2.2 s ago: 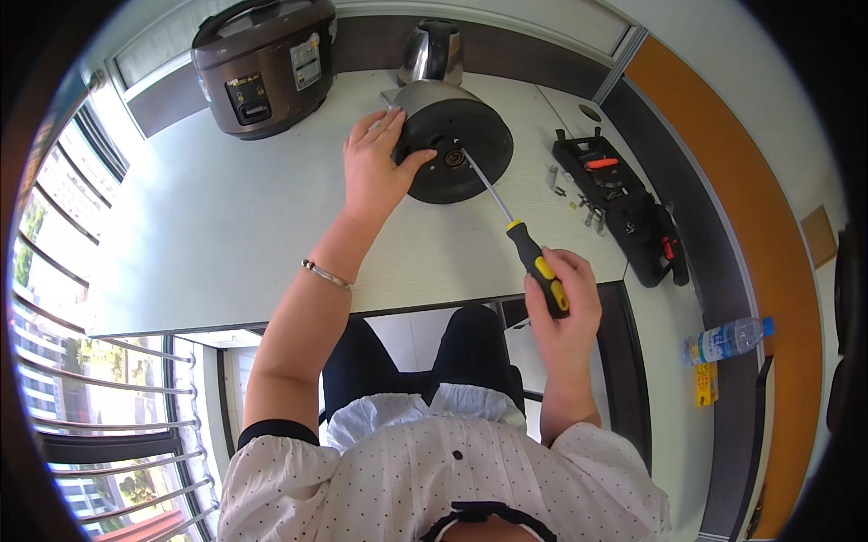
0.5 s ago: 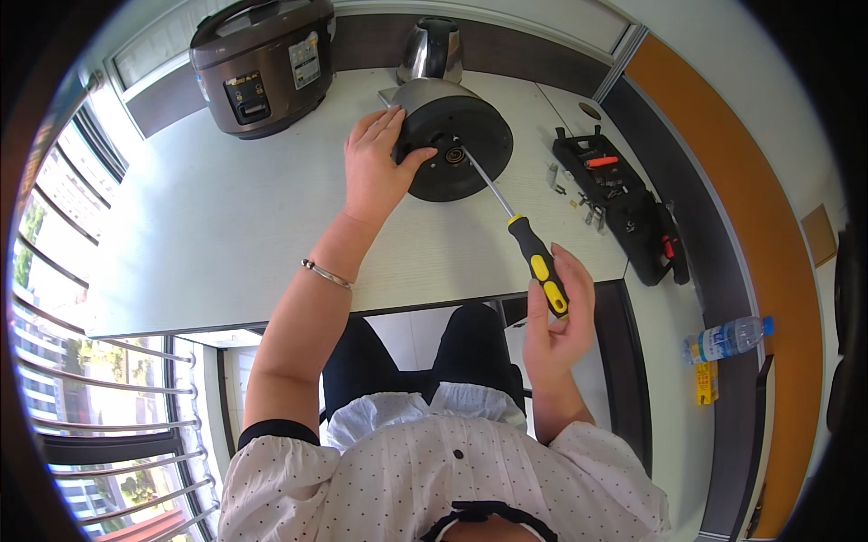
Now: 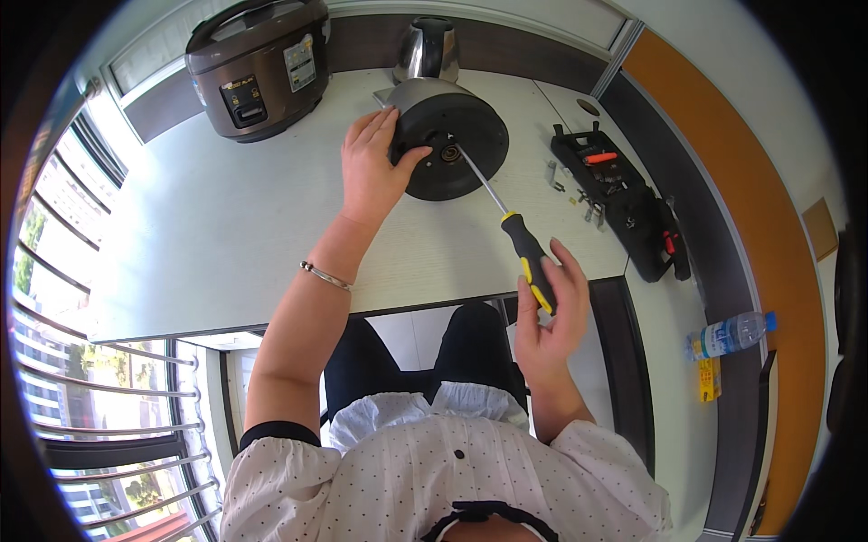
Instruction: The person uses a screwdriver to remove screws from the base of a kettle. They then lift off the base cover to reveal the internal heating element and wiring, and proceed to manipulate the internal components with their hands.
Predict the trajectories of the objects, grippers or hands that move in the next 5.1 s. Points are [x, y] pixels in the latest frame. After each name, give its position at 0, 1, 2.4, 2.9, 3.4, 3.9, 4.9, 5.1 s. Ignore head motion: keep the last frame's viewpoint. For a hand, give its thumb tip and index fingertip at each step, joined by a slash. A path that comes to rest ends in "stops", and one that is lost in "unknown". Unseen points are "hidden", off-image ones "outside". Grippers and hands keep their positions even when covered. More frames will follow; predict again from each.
black and yellow screwdriver: [517, 232] [513, 237] [522, 246] [522, 257] [536, 269] [546, 274] [531, 253] [531, 249]
small silver screw: [450, 137] [450, 137] [451, 151] [451, 176] [421, 202] [397, 225] stops
left hand: [424, 149]/[396, 112] [423, 148]/[395, 112] [439, 162]/[442, 131] [447, 184]/[452, 156] [447, 187]/[450, 177] [390, 225]/[387, 223] [461, 140]/[460, 95] [453, 133]/[459, 102]
right hand: [525, 282]/[543, 256] [522, 285]/[528, 267] [526, 293]/[547, 267] [532, 303]/[550, 277] [547, 312]/[567, 285] [557, 315]/[577, 290] [535, 296]/[557, 275] [536, 293]/[556, 274]

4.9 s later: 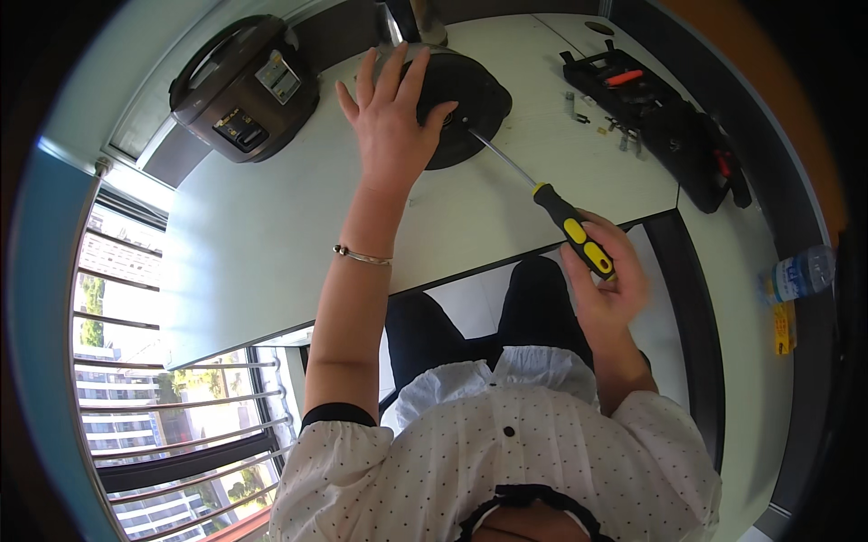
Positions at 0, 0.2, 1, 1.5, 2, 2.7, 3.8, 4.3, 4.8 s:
black and yellow screwdriver: [549, 202] [548, 198] [547, 202] [536, 209] [546, 206] [540, 214] [537, 216] [535, 213] [542, 209]
left hand: [447, 98]/[424, 54] [437, 94]/[427, 62] [436, 92]/[426, 64] [436, 91]/[426, 64] [435, 93]/[425, 66] [433, 93]/[426, 67] [423, 96]/[418, 68] stops
right hand: [565, 249]/[583, 223] [565, 246]/[581, 221] [563, 248]/[579, 224] [551, 259]/[556, 239] [559, 253]/[574, 230] [560, 258]/[568, 221] [566, 235]/[539, 212] [542, 244]/[553, 213] [547, 252]/[570, 209]

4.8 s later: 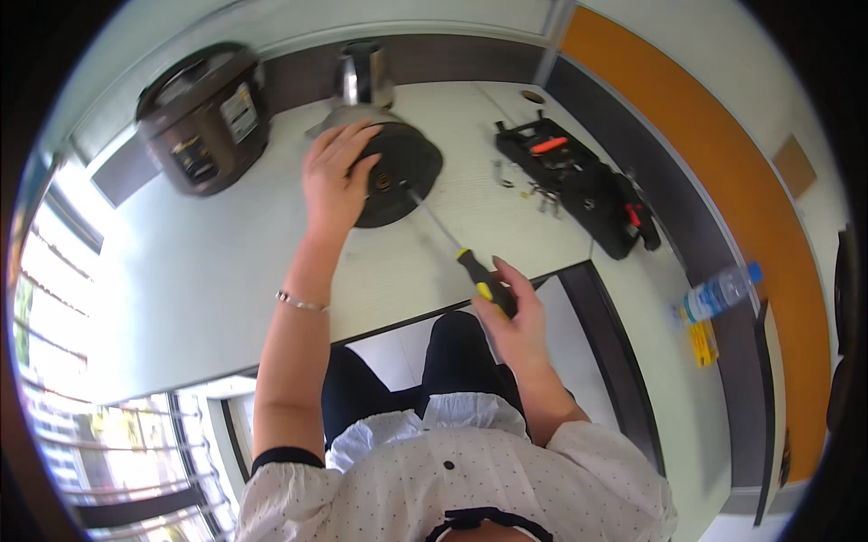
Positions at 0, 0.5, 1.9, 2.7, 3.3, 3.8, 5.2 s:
black and yellow screwdriver: [471, 264] [464, 271] [477, 268] [497, 286] [488, 294] [473, 295] [568, 258]
small silver screw: [403, 183] [400, 185] [402, 190] [402, 213] [335, 253] [344, 258] hidden
left hand: [371, 156]/[374, 129] [370, 156]/[372, 130] [391, 185]/[404, 163] [399, 217]/[401, 208] [328, 256]/[329, 247] [334, 259]/[340, 243] [439, 212]/[442, 213]
right hand: [474, 302]/[495, 264] [469, 305]/[479, 266] [498, 306]/[492, 277] [511, 326]/[522, 290] [505, 331]/[512, 298] [490, 333]/[498, 298] [565, 299]/[587, 273]

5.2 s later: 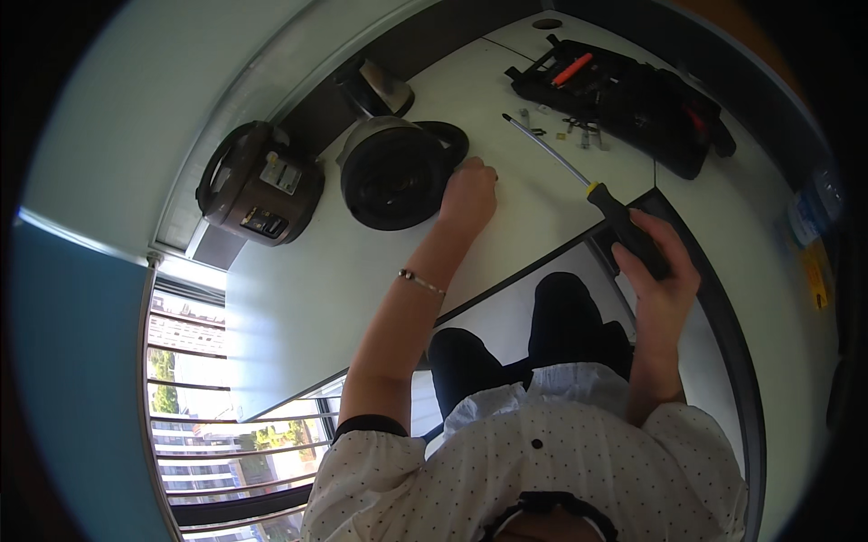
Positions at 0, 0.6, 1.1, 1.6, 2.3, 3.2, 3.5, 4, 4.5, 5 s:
black and yellow screwdriver: [605, 202] [606, 197] [514, 273] [509, 272] [482, 262] [468, 260] [463, 266] [479, 253] [480, 252] [460, 271]
left hand: [486, 185]/[491, 184] [497, 166]/[497, 152] [436, 223]/[463, 234] [418, 227]/[417, 228] [383, 188]/[350, 166] [377, 190]/[348, 168] [382, 192]/[351, 172] [385, 190]/[353, 170] [383, 190]/[352, 170] [378, 192]/[349, 173]
right hand: [616, 253]/[633, 215] [617, 242]/[632, 207] [540, 306]/[540, 259] [534, 318]/[521, 270] [508, 301]/[496, 272] [493, 299]/[481, 271] [486, 300]/[475, 271] [506, 275]/[501, 237] [513, 268]/[497, 238] [483, 303]/[470, 269]

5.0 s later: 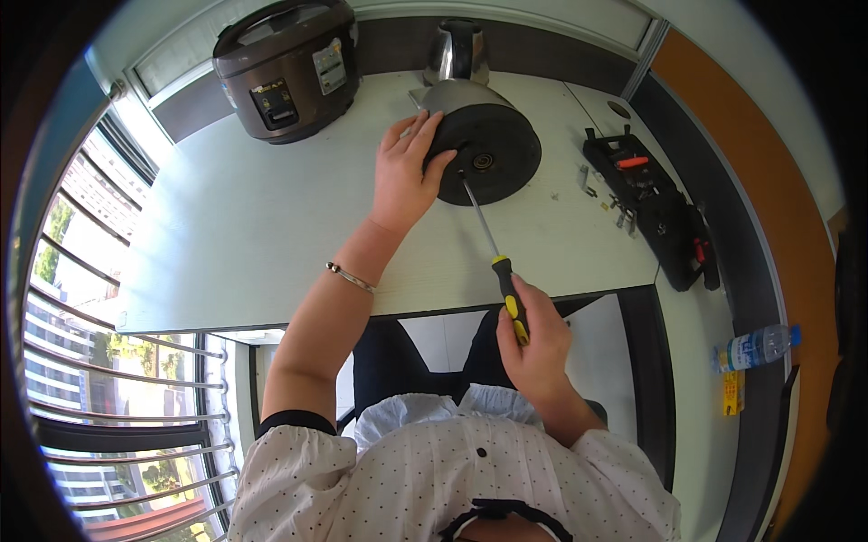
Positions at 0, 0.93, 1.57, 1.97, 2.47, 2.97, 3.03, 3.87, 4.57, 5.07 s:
black and yellow screwdriver: [505, 274] [509, 274] [506, 276] [510, 276] [520, 271] [513, 275] [513, 276] [522, 267] [532, 263] [530, 257]
left hand: [450, 151]/[442, 114] [456, 156]/[447, 117] [455, 153]/[447, 115] [455, 154]/[446, 117] [456, 154]/[447, 115] [457, 154]/[445, 116] [456, 153]/[444, 115] [455, 175]/[467, 137] [488, 221]/[499, 211] [486, 216]/[492, 205]
right hand: [509, 314]/[520, 278] [520, 300]/[510, 270] [519, 301]/[503, 275] [511, 308]/[522, 268] [543, 295]/[517, 265] [505, 302]/[522, 260] [507, 306]/[522, 263] [525, 307]/[541, 269] [540, 300]/[549, 262] [532, 308]/[563, 258]

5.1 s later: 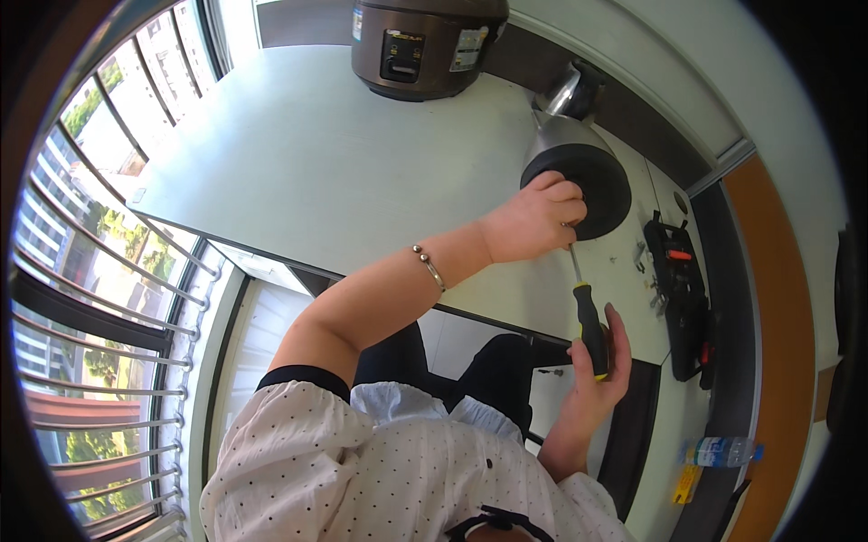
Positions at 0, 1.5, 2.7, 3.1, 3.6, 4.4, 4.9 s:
black and yellow screwdriver: [585, 301] [572, 299] [560, 299] [554, 300] [559, 302] [560, 302] [546, 298]
left hand: [556, 250]/[566, 243] [542, 196]/[566, 179] [541, 234]/[552, 227] [536, 231]/[551, 224] [535, 226]/[545, 222] stops
right hand: [571, 346]/[610, 313] [557, 354]/[556, 340] [531, 352]/[572, 304] [530, 345]/[559, 308] [537, 345]/[568, 317] [535, 346]/[568, 320] [524, 349]/[545, 319]

